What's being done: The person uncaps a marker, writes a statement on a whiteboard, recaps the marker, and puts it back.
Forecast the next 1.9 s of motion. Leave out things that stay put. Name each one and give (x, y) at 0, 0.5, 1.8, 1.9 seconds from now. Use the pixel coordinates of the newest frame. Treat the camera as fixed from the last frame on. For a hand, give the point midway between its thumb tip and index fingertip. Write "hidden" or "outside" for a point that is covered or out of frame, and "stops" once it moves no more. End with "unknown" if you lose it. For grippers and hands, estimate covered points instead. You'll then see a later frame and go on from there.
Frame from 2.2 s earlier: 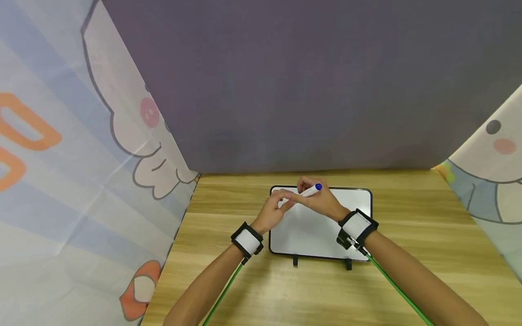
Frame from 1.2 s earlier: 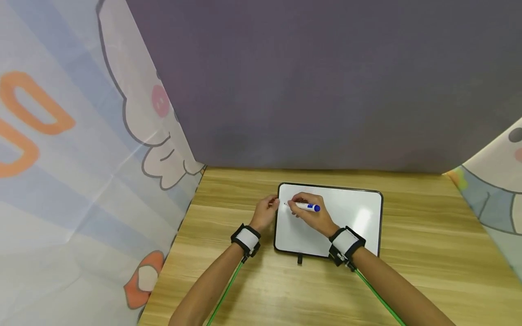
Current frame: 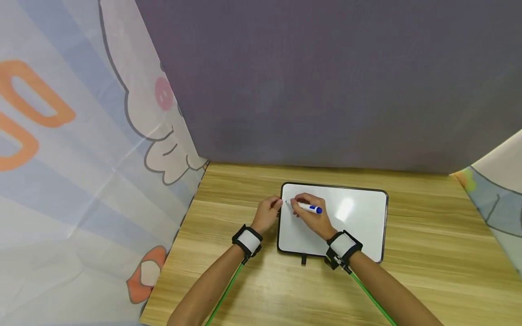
white marker with blue end: (305, 206) (305, 220) (307, 214) hidden
right hand: (292, 204) (292, 217) (293, 212) unknown

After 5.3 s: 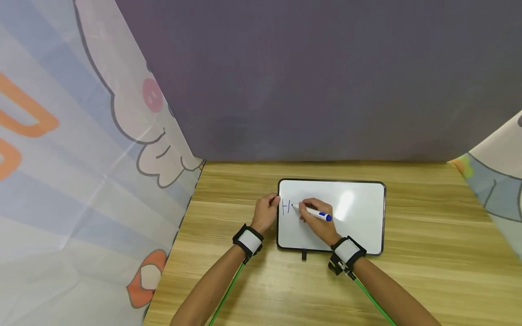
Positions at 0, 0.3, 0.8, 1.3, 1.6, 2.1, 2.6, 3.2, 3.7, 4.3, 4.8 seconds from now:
white marker with blue end: (313, 212) (316, 212) (315, 211) (313, 216) (315, 217) (320, 214) (320, 211) (319, 214) (320, 218) (324, 212) (323, 211)
right hand: (300, 208) (303, 208) (302, 206) (300, 212) (302, 213) (307, 210) (307, 205) (306, 210) (307, 214) (312, 206) (311, 206)

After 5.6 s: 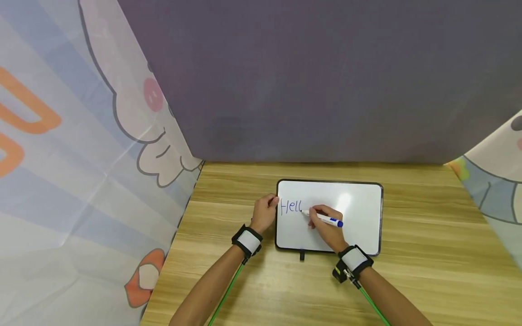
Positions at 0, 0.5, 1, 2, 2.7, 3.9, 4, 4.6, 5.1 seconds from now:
white marker with blue end: (323, 217) (327, 214) (326, 214) (326, 215) (341, 215) stops
right hand: (311, 213) (315, 208) (314, 209) (314, 209) (328, 210) stops

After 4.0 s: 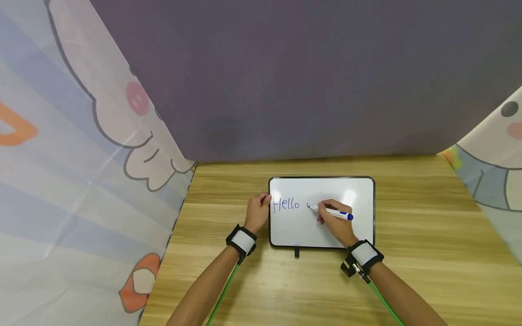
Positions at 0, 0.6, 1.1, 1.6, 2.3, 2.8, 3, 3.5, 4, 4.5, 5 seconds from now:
white marker with blue end: (332, 212) (333, 209) (333, 210) (335, 211) (339, 211) stops
right hand: (320, 208) (321, 204) (321, 205) (323, 206) (326, 206) (325, 207) (325, 207) (326, 207) stops

